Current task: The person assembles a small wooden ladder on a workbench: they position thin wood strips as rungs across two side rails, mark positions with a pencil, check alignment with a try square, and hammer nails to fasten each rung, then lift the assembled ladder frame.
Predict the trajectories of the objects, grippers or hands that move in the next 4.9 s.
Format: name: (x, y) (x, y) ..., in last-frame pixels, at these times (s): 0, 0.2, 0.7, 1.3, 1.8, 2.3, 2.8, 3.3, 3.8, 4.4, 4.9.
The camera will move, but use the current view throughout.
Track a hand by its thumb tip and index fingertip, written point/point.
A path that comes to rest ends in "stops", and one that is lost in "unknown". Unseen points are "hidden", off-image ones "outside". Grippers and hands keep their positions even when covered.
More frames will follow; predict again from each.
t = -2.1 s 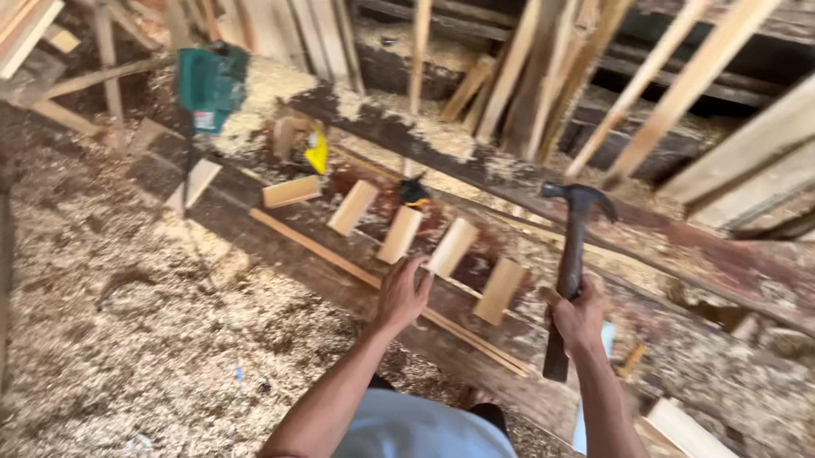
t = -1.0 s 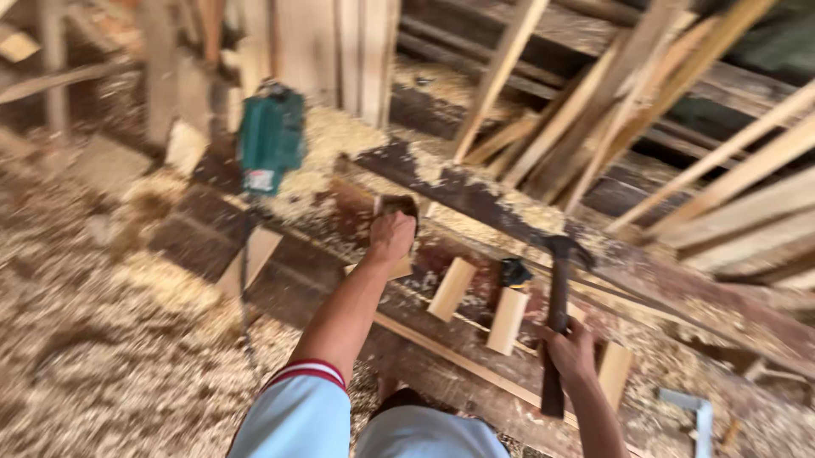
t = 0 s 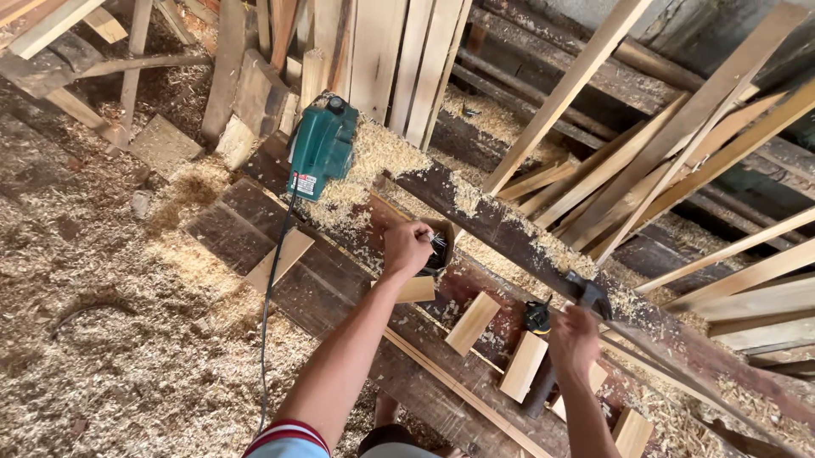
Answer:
handful of nails: (433, 240) (436, 238) (480, 277) (540, 331) (548, 373) (534, 398) (520, 424) (506, 450) (519, 452) (505, 412) (471, 399)
left hand: (426, 236)/(432, 234) (429, 233)/(435, 229) (516, 299)/(520, 274) (531, 306)/(567, 305) (544, 339)/(568, 349) (545, 387)/(553, 391) (568, 426)/(568, 427) (510, 427)/(511, 440) (526, 430)/(523, 451) (516, 389)/(516, 401) (490, 385)/(492, 398)
right hand: (553, 314)/(565, 309) (515, 285)/(513, 277) (520, 284)/(500, 276) (567, 328)/(567, 323) (574, 375)/(577, 370) (583, 415)/(585, 406) (576, 442)/(576, 433) outside (522, 452)/(515, 453) (557, 428)/(546, 433) (504, 426)/(513, 420)

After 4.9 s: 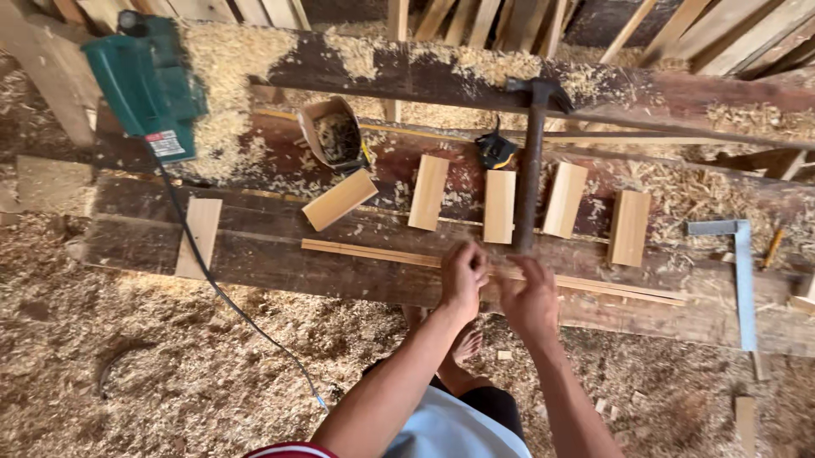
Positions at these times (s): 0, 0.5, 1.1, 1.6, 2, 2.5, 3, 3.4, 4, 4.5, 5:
claw hammer: (532, 155) (532, 155) (532, 155) (532, 155) (532, 155) (532, 155) (532, 155) (532, 155) (532, 155) (532, 150) (586, 150)
handful of nails: (461, 263) (431, 267) (412, 275) hidden hidden hidden (400, 295) hidden hidden hidden hidden
long thin wood strip: (494, 268) (481, 276) (483, 256) (484, 266) (489, 265) (494, 262) (500, 271) stops
long thin wood strip: (493, 275) (480, 282) (478, 276) (478, 282) (483, 280) (482, 285) (484, 286) (485, 287) (490, 298) stops
left hand: (473, 241)/(480, 252) (423, 246)/(432, 252) (404, 256)/(413, 263) (461, 271)/(480, 286) (457, 274)/(460, 289) (439, 278)/(438, 258) (388, 279)/(399, 287) (388, 285)/(403, 288) (481, 267)/(495, 276) (484, 251)/(481, 257) (492, 263)/(496, 263)
right hand: (503, 270)/(510, 260) (505, 284)/(502, 276) (505, 261)/(506, 255) (487, 289)/(486, 279) (495, 272)/(496, 256) (504, 263)/(500, 257) (448, 293)/(441, 289) (453, 290)/(448, 286) (518, 274)/(521, 272) (522, 232)/(537, 218) (542, 250)/(556, 234)

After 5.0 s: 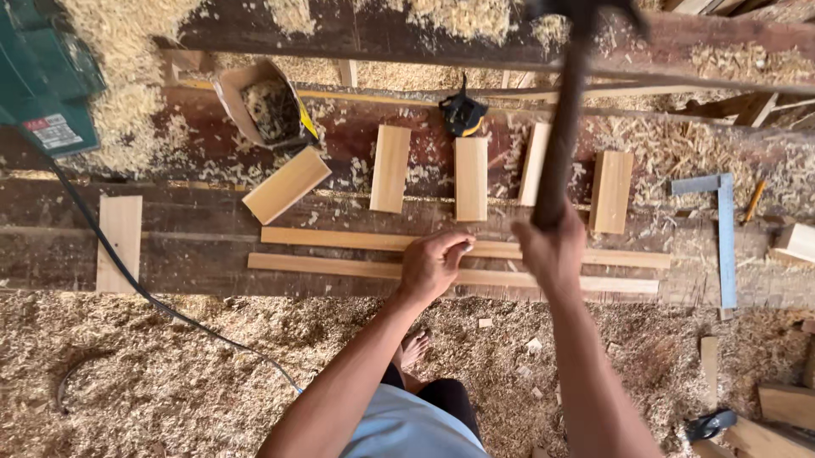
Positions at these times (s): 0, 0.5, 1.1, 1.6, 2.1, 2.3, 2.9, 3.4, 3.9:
claw hammer: (565, 108) (593, 324) (520, 337) (511, 330) (528, 322) (549, 302) (603, 285) (696, 317) (667, 320)
left hand: (468, 242)/(472, 240) (473, 237)/(478, 238) (473, 242)/(481, 235) (474, 241)/(479, 238) (469, 235)/(474, 219) (483, 261)/(493, 246) (561, 314)/(549, 308) (579, 313)/(578, 304) (533, 239)/(536, 234)
right hand: (522, 224)/(535, 205) (540, 374)/(549, 357) (506, 351)/(506, 342) (497, 342)/(495, 343) (505, 335)/(505, 337) (504, 325)/(518, 323) (564, 307)/(581, 310) (603, 311)/(621, 314) (601, 328)/(610, 331)

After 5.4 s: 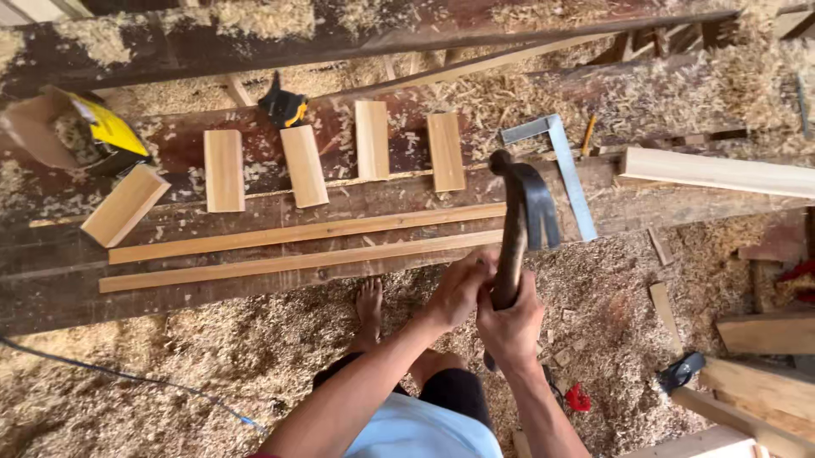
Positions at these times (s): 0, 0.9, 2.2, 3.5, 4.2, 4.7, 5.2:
claw hammer: (512, 244) (580, 237) (520, 264) (276, 290) (260, 308) (227, 274) (201, 262)
left hand: (489, 262)/(503, 272) (484, 240)/(488, 239) (482, 220)/(476, 207) (266, 230)/(269, 227) (268, 229)/(276, 226) (248, 288)/(279, 267) (247, 291)/(251, 289)
right hand: (484, 282)/(500, 281) (526, 260)/(543, 262) (506, 287)/(517, 293) (309, 311)/(320, 317) (298, 322)/(311, 326) (265, 300)/(280, 300) (248, 289)/(263, 284)

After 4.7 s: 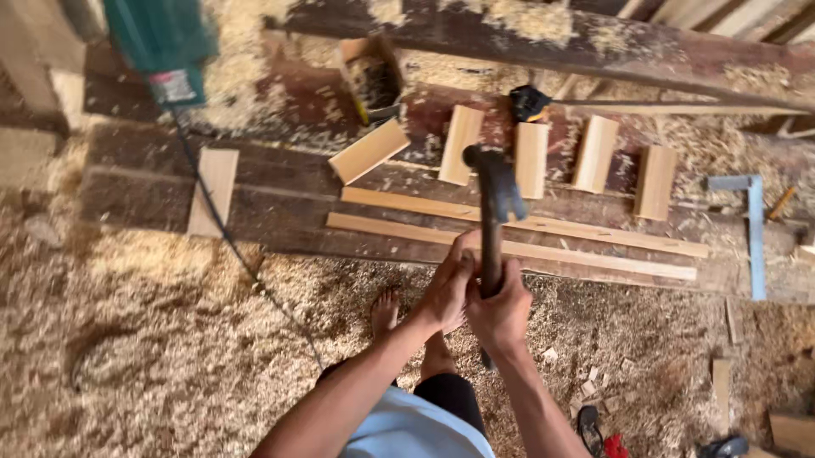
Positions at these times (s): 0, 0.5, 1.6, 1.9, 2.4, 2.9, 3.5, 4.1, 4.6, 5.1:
claw hammer: (492, 239) (489, 223) (430, 253) (477, 244) (656, 203) (717, 163) (707, 175) stops
left hand: (466, 256)/(489, 245) (448, 258)/(458, 257) (402, 197)/(407, 197) (404, 193)/(400, 194) (516, 214)/(531, 213) (520, 243)/(517, 226) (464, 203)/(465, 201) (368, 180)/(336, 154) (365, 196)/(336, 167) (407, 171)/(400, 167)
right hand: (472, 271)/(486, 275) (467, 257)/(483, 257) (439, 284)/(449, 291) (471, 277)/(476, 280) (620, 218)/(616, 217) (677, 187)/(688, 184) (590, 159)/(593, 147) (466, 224)/(466, 196) (475, 233)/(487, 208) (505, 233)/(520, 209)

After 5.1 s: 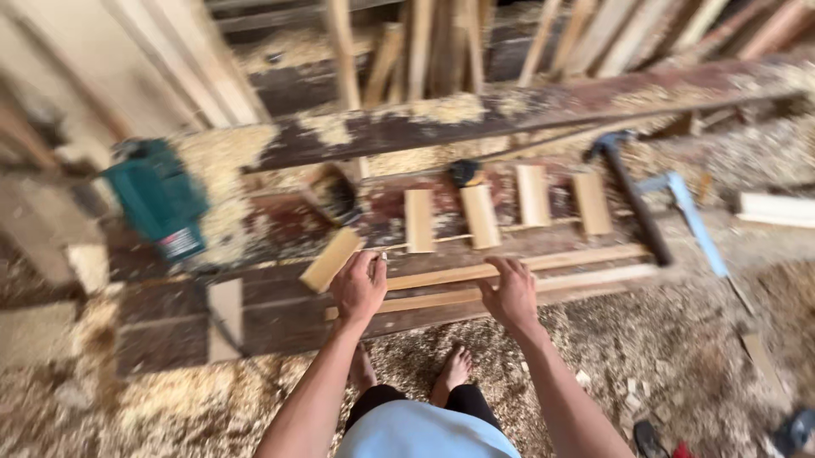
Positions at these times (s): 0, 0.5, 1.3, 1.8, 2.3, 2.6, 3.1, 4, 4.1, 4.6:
pale planed wooden board: (779, 207) (779, 207) (803, 234) (791, 171) (726, 137) (731, 129) (769, 113) stops
left hand: (381, 257)/(374, 255) (552, 255)/(549, 255) (789, 250)/(787, 200) (765, 196)/(753, 173) (703, 168)/(682, 141) (683, 158)/(680, 130) (804, 187)/(791, 164) (726, 183)/(722, 184) (745, 178)/(748, 167) (611, 225)/(612, 220)
right hand: (481, 283)/(486, 259) (618, 293)/(625, 281) outside outside outside outside outside outside outside (641, 250)/(639, 246)

